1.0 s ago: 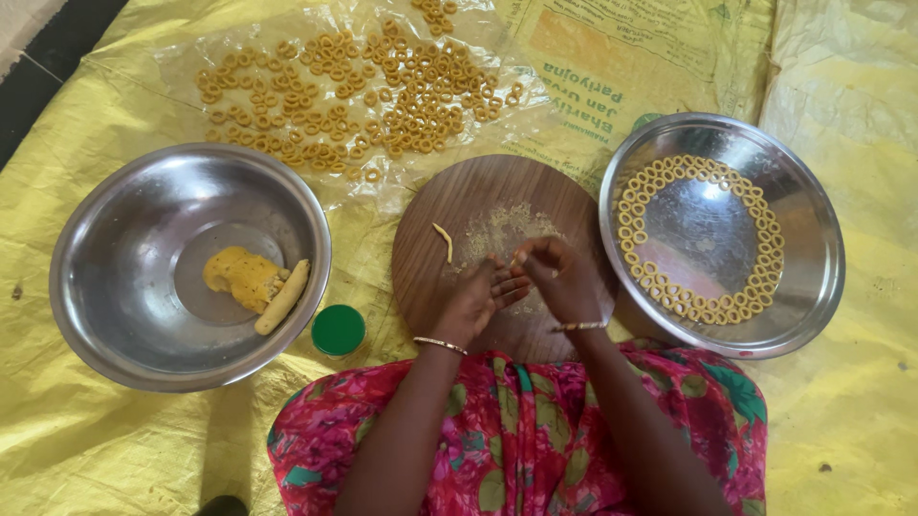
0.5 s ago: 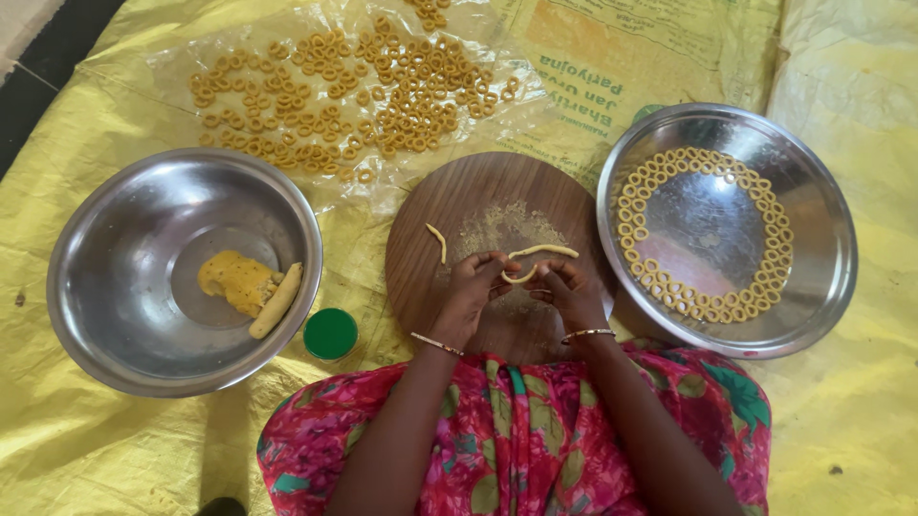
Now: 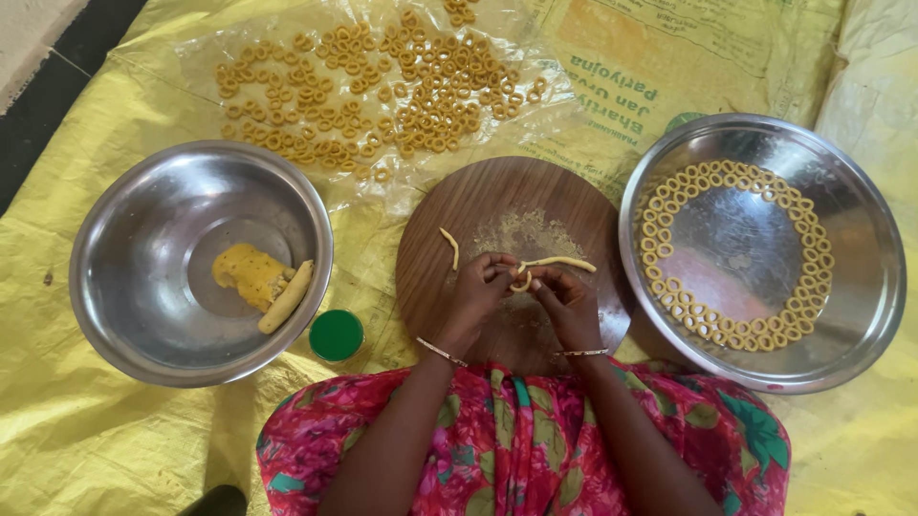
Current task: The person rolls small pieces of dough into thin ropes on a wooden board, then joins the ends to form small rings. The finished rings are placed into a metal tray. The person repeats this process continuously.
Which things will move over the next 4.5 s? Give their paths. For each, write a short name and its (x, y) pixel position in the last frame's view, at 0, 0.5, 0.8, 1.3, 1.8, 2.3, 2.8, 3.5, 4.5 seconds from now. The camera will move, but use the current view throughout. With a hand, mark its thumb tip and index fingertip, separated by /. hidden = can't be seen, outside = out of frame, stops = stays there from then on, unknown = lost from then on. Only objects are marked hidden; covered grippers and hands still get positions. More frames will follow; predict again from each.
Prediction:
short yellow dough strand: (521, 282) (519, 282) (519, 284) (512, 282) (510, 276) (500, 268) (512, 279) stops
right hand: (534, 284)/(529, 273) (531, 285)/(529, 276) (534, 281)/(529, 274) (522, 288)/(522, 275) (522, 287)/(516, 261) (516, 289)/(511, 279) (527, 279)/(525, 266) (530, 278)/(529, 266) (536, 275)/(527, 265)

